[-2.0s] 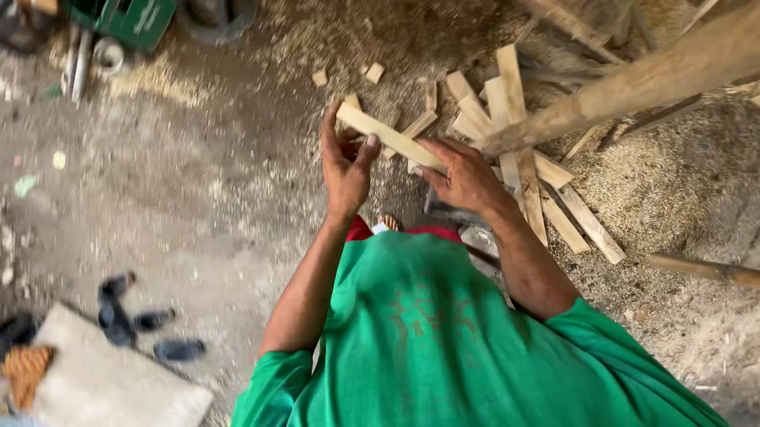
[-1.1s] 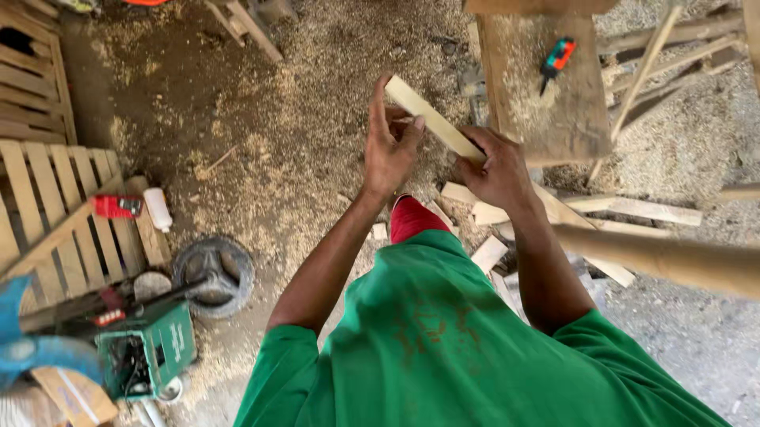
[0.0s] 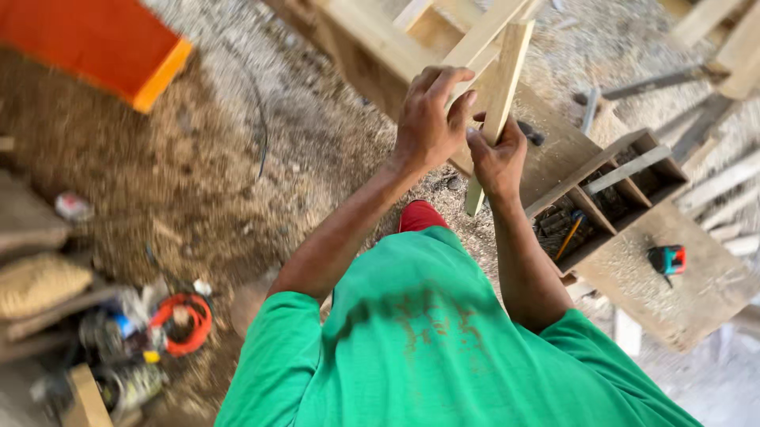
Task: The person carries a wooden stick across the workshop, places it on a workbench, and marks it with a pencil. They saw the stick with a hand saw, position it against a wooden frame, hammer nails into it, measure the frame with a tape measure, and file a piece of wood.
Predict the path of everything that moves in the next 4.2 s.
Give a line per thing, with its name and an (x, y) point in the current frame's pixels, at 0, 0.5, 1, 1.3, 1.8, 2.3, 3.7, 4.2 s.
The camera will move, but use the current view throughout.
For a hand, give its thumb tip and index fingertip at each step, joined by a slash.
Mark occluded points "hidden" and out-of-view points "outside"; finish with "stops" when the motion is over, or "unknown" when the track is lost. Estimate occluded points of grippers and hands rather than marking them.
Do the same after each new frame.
pale wooden stick: (498, 116) (492, 103) (566, 163) (555, 153) (573, 69) (531, 65) (469, 119) (469, 119)
wooden stool frame: (433, 36) (447, 14) (509, 81) (509, 75) (512, 28) (520, 83) (480, 88) (480, 88)
left hand: (470, 97)/(467, 74) (493, 100)/(482, 66) (464, 69)/(476, 60) (445, 76)/(453, 77) (562, 86)/(555, 119) (478, 54)/(476, 71) (502, 214)/(541, 200) (525, 258)/(549, 261)
right hand: (473, 132)/(479, 119) (469, 115)/(473, 112) (551, 171)/(562, 183) (545, 161)/(547, 157) (549, 92)/(554, 87) (508, 90)/(542, 82) (538, 212)/(545, 209) (550, 275)/(552, 278)

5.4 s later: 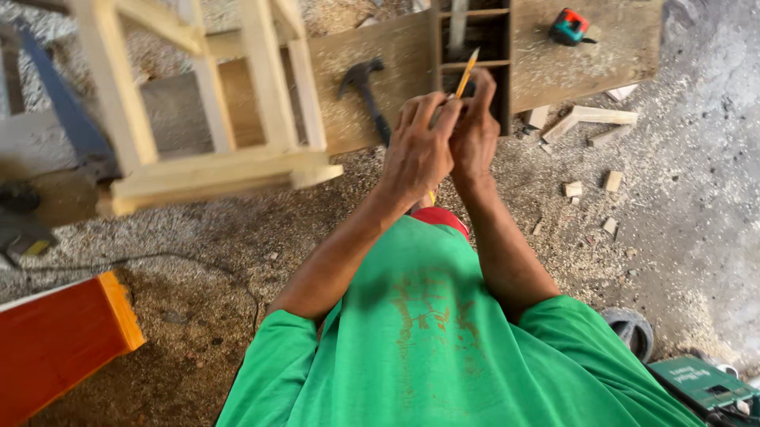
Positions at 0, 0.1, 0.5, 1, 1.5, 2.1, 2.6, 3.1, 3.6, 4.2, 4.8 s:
pale wooden stick: (217, 173) (217, 173) (225, 147) (227, 150) (231, 155) (238, 153) (234, 153) (232, 154) (231, 163) (213, 176) (216, 179)
yellow pencil: (464, 78) (440, 82) (293, 167) (275, 165) (293, 174) (314, 198) (307, 200) (305, 200) (299, 231) (295, 197) (295, 202)
left hand: (446, 130)/(456, 102) (409, 147)/(417, 112) (268, 126)/(262, 96) (260, 136)/(272, 108) (268, 135)/(278, 108) (276, 126)/(286, 104) (278, 124)/(283, 102) (280, 125)/(281, 102) (278, 136)/(277, 111) (297, 174)/(266, 119) (297, 177)/(270, 120)
right hand: (447, 102)/(469, 80) (425, 111)/(439, 88) (292, 173)/(294, 151) (277, 168)/(275, 149) (298, 169)/(296, 154) (314, 189)/(315, 177) (310, 191)/(309, 178) (309, 189)/(309, 176) (310, 215)/(302, 203) (307, 190)/(301, 172) (308, 189)/(302, 172)

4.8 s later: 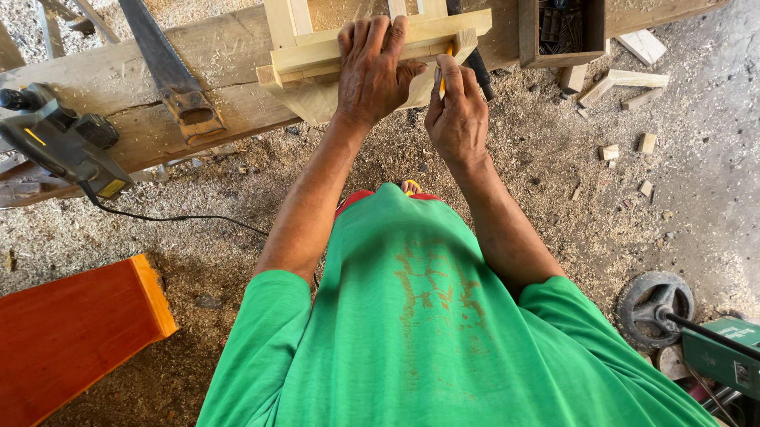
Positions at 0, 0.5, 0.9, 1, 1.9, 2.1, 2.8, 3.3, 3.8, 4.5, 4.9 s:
pale wooden stick: (381, 42) (390, 40) (393, 37) (393, 36) (424, 23) (512, 77) (515, 70) (229, 71) (156, 96) (169, 74) (153, 86)
yellow pencil: (444, 78) (451, 75) (455, 70) (457, 65) (565, 53) (563, 51) (535, 23) outside hidden hidden hidden
hand saw with wooden handle: (164, 59) (164, 59) (164, 59) (164, 59) (164, 59) (164, 59) (164, 59) (164, 59) (146, 65) outside (158, 30)
left hand: (431, 66)/(397, 15) (439, 66)/(407, 14) (442, 63)/(409, 12) (443, 62)/(408, 13) (476, 17)/outside (532, 80)/(517, 70) (536, 64)/(520, 65) (251, 31)/(222, 34) (164, 75)/(164, 82) (192, 57)/(183, 57) (180, 66)/(169, 57)
right hand: (440, 81)/(444, 54) (447, 80)/(452, 50) (448, 72)/(454, 46) (448, 72)/(457, 45) (552, 53)/(563, 23) (556, 61)/(558, 49) (608, 10)/outside (297, 71)/(287, 59) (198, 158)/(172, 125) (242, 28)/(245, 21) (204, 83)/(208, 62)

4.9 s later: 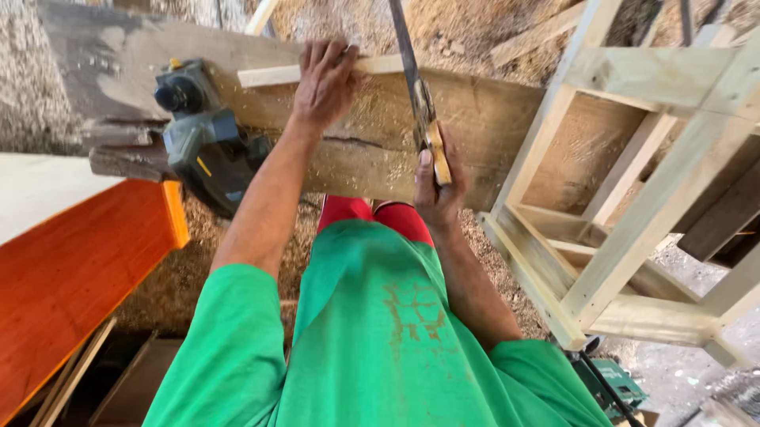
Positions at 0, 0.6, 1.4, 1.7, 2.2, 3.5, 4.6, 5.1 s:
hand saw with wooden handle: (410, 65) (395, 60) (396, 77) (390, 53) (392, 56) (393, 53) (386, 33) (387, 26)
left hand: (375, 65)/(362, 39) (373, 47)/(360, 38) (384, 50)/(368, 72) (381, 52)/(365, 74) (383, 49)/(365, 71) (383, 53)/(366, 71) (380, 52)/(366, 68) (381, 48)/(365, 65)
right hand: (428, 154)/(442, 125) (417, 145)/(431, 115) (422, 172)/(435, 141) (417, 157)/(429, 126) (417, 160)/(429, 133) (410, 146)/(426, 119) (401, 127)/(416, 97) (400, 114)/(414, 83)

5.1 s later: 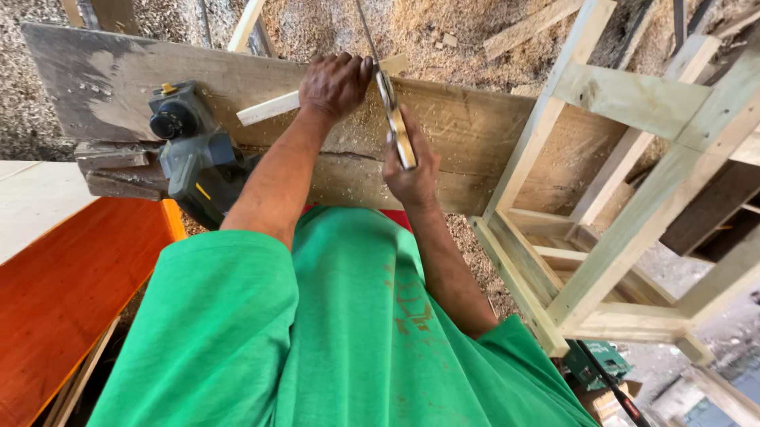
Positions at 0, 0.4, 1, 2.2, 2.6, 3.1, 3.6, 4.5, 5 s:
hand saw with wooden handle: (375, 57) (378, 63) (373, 50) (405, 135) (401, 125) (393, 106) (381, 71) (404, 127) (406, 130)
right hand: (391, 137)/(404, 108) (397, 152)/(411, 118) (390, 138)/(401, 109) (435, 235)/(448, 203) (429, 222)/(438, 190) (422, 196)/(431, 165) (403, 159)/(413, 123) (433, 208)/(439, 182) (435, 214)/(443, 186)

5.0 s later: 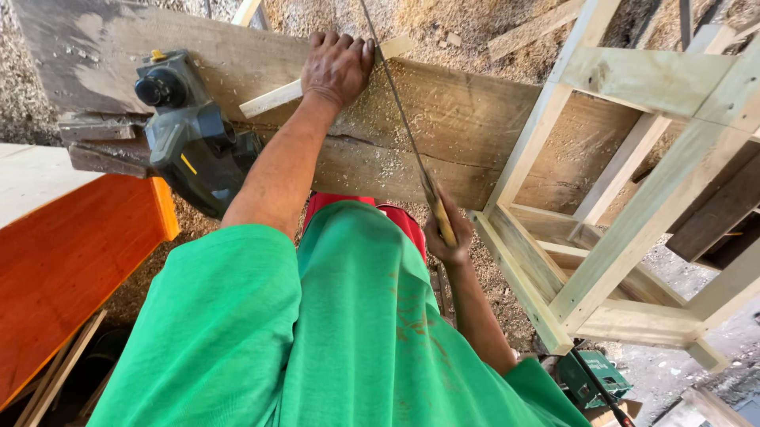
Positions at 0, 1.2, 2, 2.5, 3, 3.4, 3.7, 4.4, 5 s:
pale wooden stick: (327, 78) (323, 73) (308, 83) (344, 78) (530, 236) (654, 322) (651, 308) (630, 281) (610, 270)
hand saw with wooden handle: (405, 119) (388, 78) (424, 103) (408, 87) stops
left hand: (370, 42)/(359, 49) (368, 45)/(358, 47) (376, 45)/(361, 43) (417, 91)/(430, 51) (546, 268)/(593, 244) (593, 307)/(626, 295) (587, 273)/(621, 271) (558, 270)/(598, 277) (541, 258)/(576, 260)
right hand: (432, 203)/(441, 173) (407, 155)/(417, 118) (430, 197)/(452, 163) (385, 187)/(419, 153) (612, 294)/(620, 285) (741, 367)/(737, 359) (723, 347)/(748, 351) (668, 294)/(687, 292) (658, 283)/(691, 286)

